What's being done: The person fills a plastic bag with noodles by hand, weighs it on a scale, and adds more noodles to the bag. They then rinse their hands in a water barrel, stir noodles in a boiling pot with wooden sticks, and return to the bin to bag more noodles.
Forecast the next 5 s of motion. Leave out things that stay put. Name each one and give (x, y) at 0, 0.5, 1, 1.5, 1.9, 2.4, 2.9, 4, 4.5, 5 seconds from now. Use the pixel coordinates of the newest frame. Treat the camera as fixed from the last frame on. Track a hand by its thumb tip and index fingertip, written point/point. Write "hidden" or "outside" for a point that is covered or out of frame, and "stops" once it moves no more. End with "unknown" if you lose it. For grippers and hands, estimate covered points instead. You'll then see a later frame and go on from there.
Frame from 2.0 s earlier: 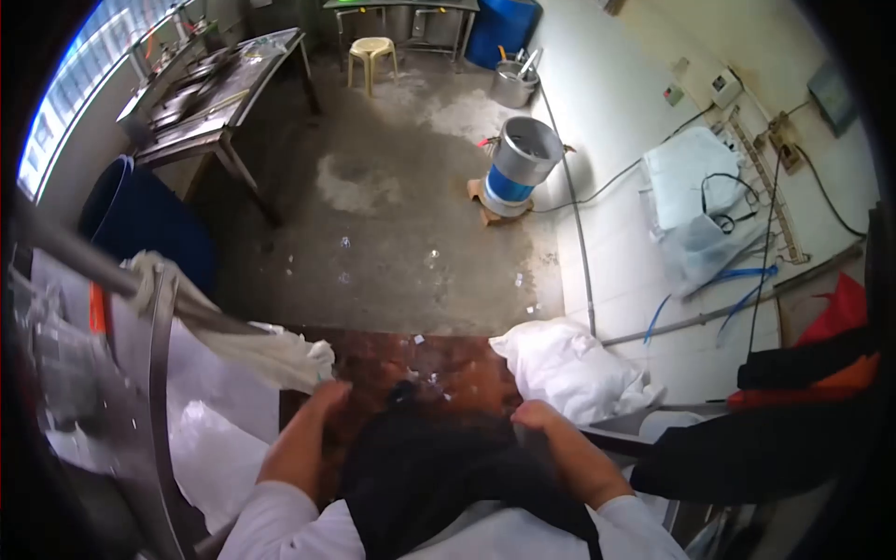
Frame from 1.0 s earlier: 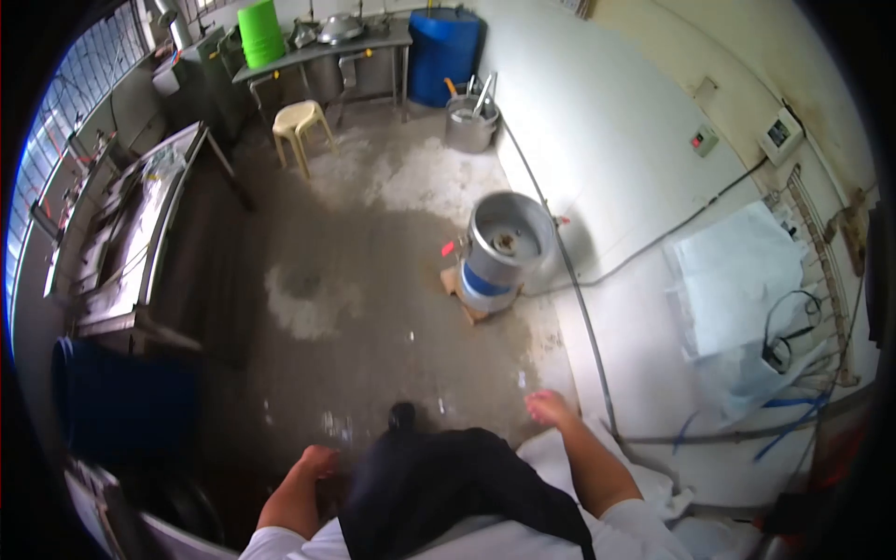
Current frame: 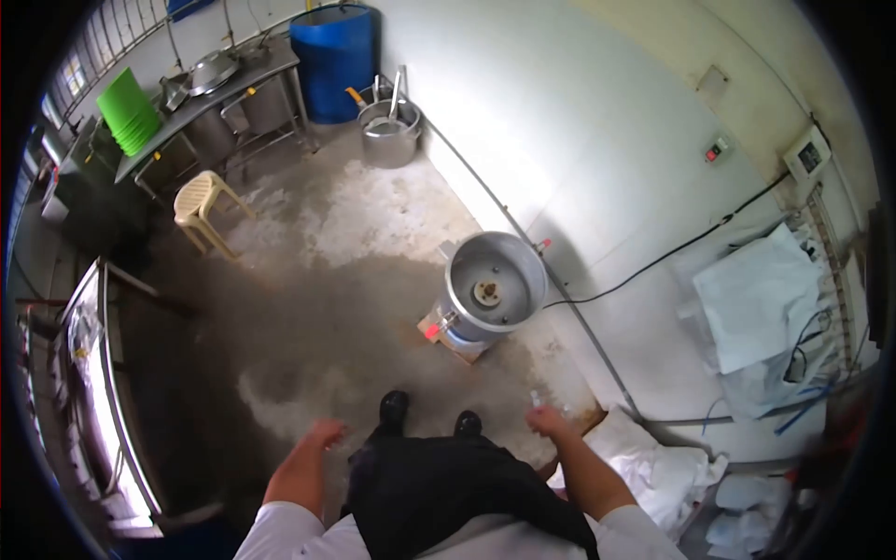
left hand: (345, 422)/(343, 430) (391, 367)/(385, 331) (441, 384)/(458, 338) (407, 362)/(418, 315) (390, 357)/(401, 315) (386, 357)/(393, 314) (355, 378)/(329, 336) (229, 332)/(203, 293) (254, 213)/(239, 192) (271, 132)/(262, 121)
right hand: (523, 412)/(527, 420) (516, 404)/(555, 389) (524, 400)/(573, 376) (481, 375)/(528, 338) (454, 366)/(500, 319) (445, 361)/(483, 312) (403, 352)/(403, 293) (238, 309)/(223, 253) (269, 179)/(266, 142) (284, 105)/(285, 89)

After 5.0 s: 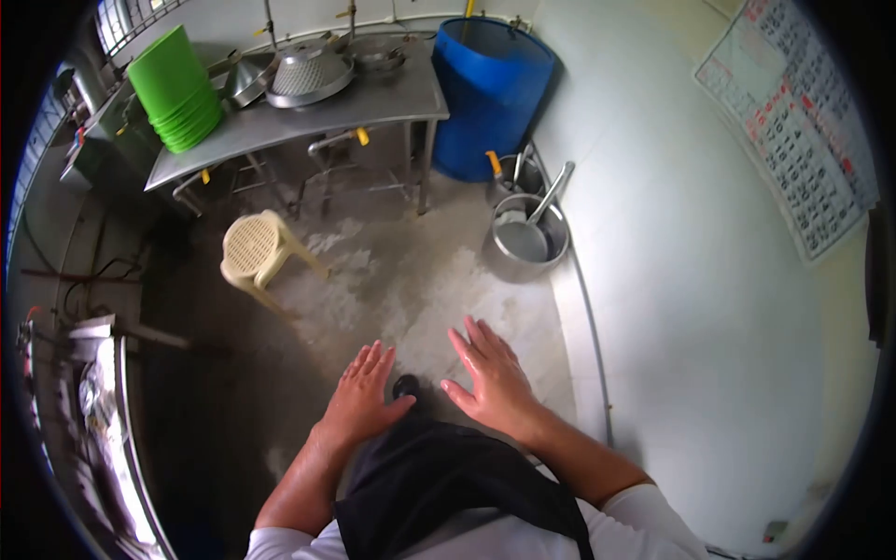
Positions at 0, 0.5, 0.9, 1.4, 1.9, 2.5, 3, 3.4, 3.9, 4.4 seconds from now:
left hand: (409, 400)/(388, 346) (438, 228)/(428, 190) (449, 143)/(432, 122) (460, 77)/(450, 78) (459, 45)/(464, 61) (449, 28)/(465, 27) (457, 56)/(459, 54) (450, 38)/(473, 43) (473, 47)/(469, 54) (473, 25)/(484, 31)
right hand: (449, 379)/(454, 331) (487, 208)/(485, 210) (477, 126)/(481, 133) (490, 99)/(487, 105) (514, 55)/(512, 57) (458, 32)/(460, 35) (506, 52)/(505, 56) (472, 26)/(465, 32) (474, 40)/(474, 51) (475, 31)/(481, 30)

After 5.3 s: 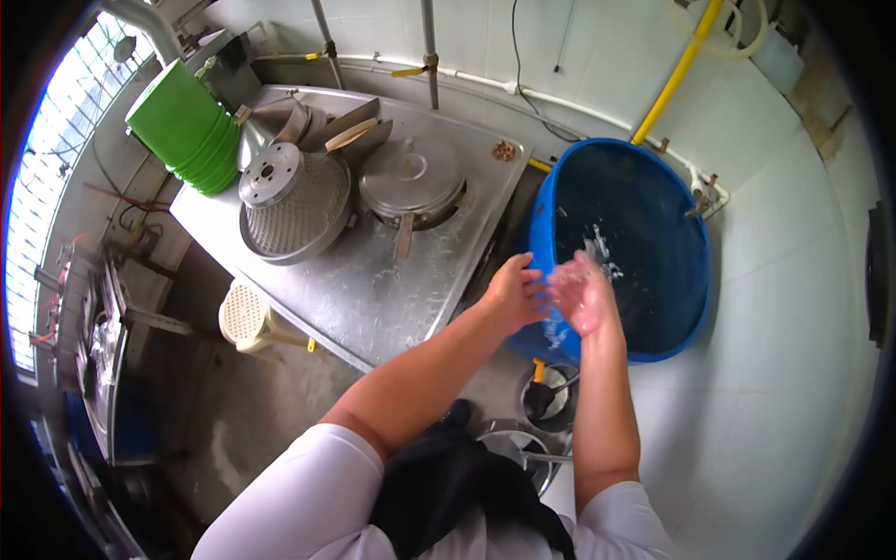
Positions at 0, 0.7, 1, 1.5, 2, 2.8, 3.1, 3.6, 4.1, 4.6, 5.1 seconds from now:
left hand: (530, 259)/(543, 272) (483, 258)/(506, 274) (318, 381)/(304, 342) (210, 478)/(188, 455) (201, 503)/(183, 492) (185, 529)/(177, 531) unknown
right hand: (583, 257)/(578, 270) (487, 283)/(480, 292) (321, 391)/(293, 333) unknown

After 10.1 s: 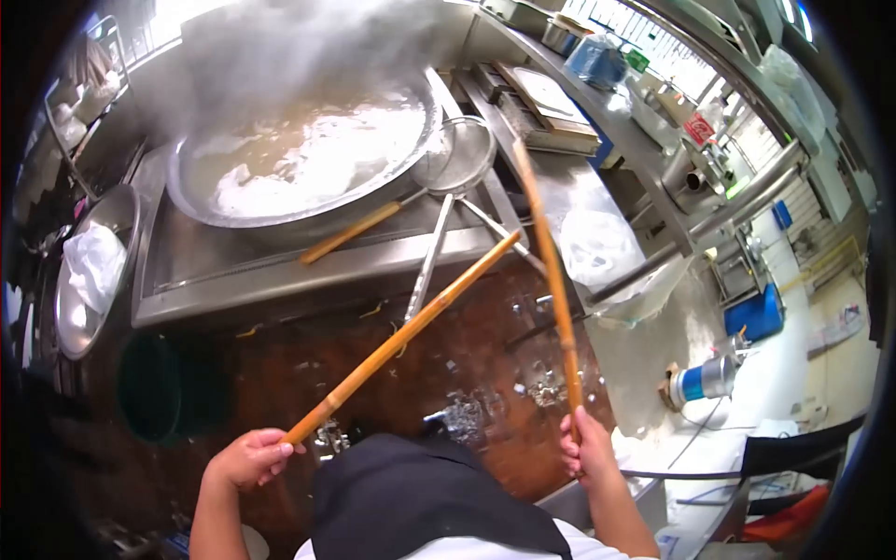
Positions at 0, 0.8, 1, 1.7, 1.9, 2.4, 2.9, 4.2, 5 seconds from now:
long wooden stick: (402, 337) (318, 243) (265, 173) (146, 210) (153, 225) (135, 206) (189, 117) (163, 211) (215, 136)
long wooden stick: (556, 280) (388, 220) (308, 224) (164, 189) (154, 193) (259, 158) (297, 154) (253, 123) (343, 100)
left hand: (294, 440)/(303, 446) (309, 400)/(320, 359) (214, 369)/(220, 327) (104, 290)/(111, 290) (107, 304)/(109, 303) (91, 276)/(96, 272) (151, 134)/(150, 138) (144, 204)/(150, 207) (201, 132)/(198, 138)
right hand: (579, 405)/(564, 424) (305, 373)/(301, 354) (246, 338)/(250, 327) (120, 216)/(149, 201) (125, 197)/(143, 188) (244, 164)/(254, 167) (294, 156)/(301, 158) (256, 126)/(268, 119) (393, 93)/(403, 91)

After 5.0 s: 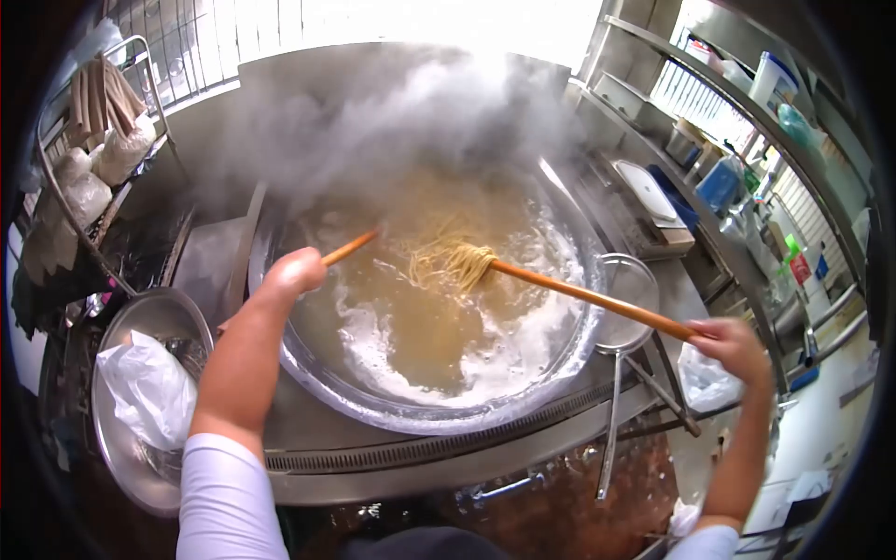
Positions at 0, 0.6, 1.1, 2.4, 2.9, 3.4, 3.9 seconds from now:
long wooden stick: (328, 260) (335, 345) (246, 412) (336, 284) (309, 316) (277, 372) (224, 287)
long wooden stick: (588, 295) (513, 286) (472, 381) (545, 270) (623, 328) (507, 325) (492, 298)
left hand: (318, 269)/(311, 274) (368, 342)/(367, 339) (241, 418)/(244, 409) (360, 284)/(358, 280) (312, 326)/(313, 320) (276, 382)/(265, 377) (165, 333)/(169, 327)
right hand: (690, 342)/(683, 325) (537, 304)/(533, 306) (596, 429)/(582, 391) (574, 293)/(573, 285) (718, 381)/(710, 350) (517, 342)/(516, 329) (502, 306)/(499, 298)

